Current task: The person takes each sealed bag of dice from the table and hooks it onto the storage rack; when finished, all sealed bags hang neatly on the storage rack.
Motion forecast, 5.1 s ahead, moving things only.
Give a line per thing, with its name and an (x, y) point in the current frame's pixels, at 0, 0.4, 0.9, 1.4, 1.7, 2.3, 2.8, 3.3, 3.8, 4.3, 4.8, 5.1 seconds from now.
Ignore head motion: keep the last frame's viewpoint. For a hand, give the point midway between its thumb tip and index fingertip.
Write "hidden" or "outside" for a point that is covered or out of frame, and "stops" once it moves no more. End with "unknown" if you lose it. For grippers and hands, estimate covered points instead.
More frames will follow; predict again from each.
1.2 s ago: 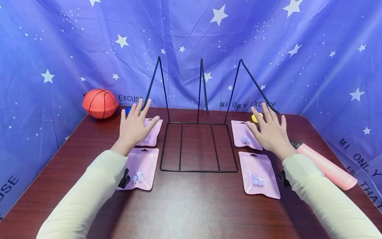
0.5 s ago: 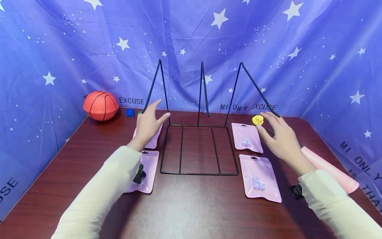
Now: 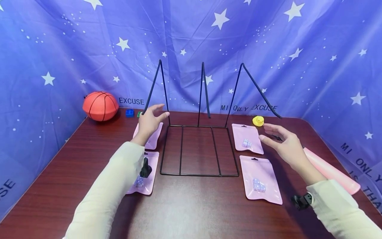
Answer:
pink sealed bag of dice: (261, 179) (261, 179) (261, 179) (261, 179) (261, 179) (260, 179) (260, 178) (260, 177) (258, 175) (258, 174) (258, 166) (259, 160)
right hand: (266, 131) (264, 139) (266, 147) (269, 160) (271, 165) (270, 167) (268, 169) (267, 172) (265, 168) (268, 167) (271, 159) (275, 156)

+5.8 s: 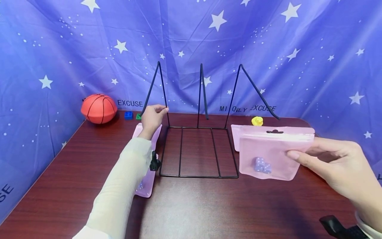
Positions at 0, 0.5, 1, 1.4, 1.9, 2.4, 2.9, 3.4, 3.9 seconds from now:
pink sealed bag of dice: (273, 153) (272, 140) (263, 133) (261, 126) (256, 119) (250, 109) (244, 100) (242, 94) (240, 89)
right hand: (296, 153) (291, 140) (284, 130) (281, 126) (276, 117) (268, 108) (261, 99) (258, 92) (255, 86)

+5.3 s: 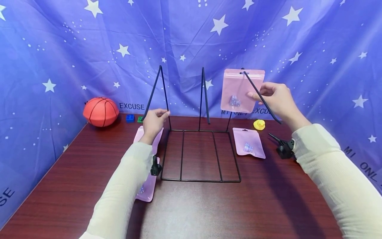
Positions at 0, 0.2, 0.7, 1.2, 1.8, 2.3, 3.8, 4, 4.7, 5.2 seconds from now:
pink sealed bag of dice: (249, 143) (249, 143) (249, 143) (249, 143) (249, 143) (252, 144) (252, 143) (253, 143) (262, 141) (266, 145)
right hand: (256, 95) (257, 96) (264, 113) (261, 131) (261, 137) (261, 140) (261, 142) (262, 142) (272, 140) (274, 143)

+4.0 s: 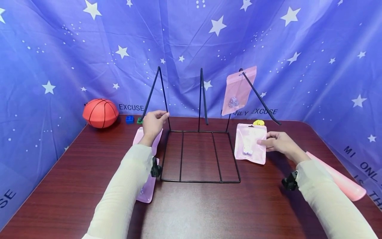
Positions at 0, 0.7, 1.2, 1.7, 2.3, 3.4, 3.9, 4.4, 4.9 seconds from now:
pink sealed bag of dice: (251, 143) (256, 141) (256, 143) (259, 146) (264, 152) (272, 140) (264, 132) (257, 122) (252, 115)
right hand: (262, 142) (271, 140) (273, 143) (279, 150) (288, 159) (294, 138) (284, 126) (275, 116) (271, 107)

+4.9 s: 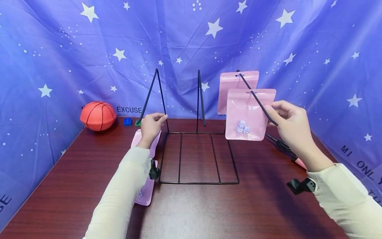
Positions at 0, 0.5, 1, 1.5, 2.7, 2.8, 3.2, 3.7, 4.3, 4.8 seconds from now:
pink sealed bag of dice: (249, 115) (243, 108) (239, 100) (236, 97) stops
right hand: (267, 107) (260, 102) (256, 95) (253, 90) (255, 86) (256, 86) (257, 83) (253, 90) stops

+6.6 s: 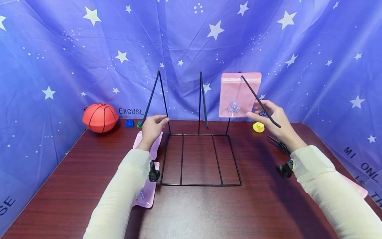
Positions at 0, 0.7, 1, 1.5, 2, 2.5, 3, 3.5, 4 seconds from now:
left hand: (169, 117) (157, 127) (151, 133) (145, 143) (139, 148) (136, 152) (133, 155) (132, 156) (130, 166)
right hand: (255, 109) (250, 123) (245, 127) (237, 126) (233, 124) (232, 123) stops

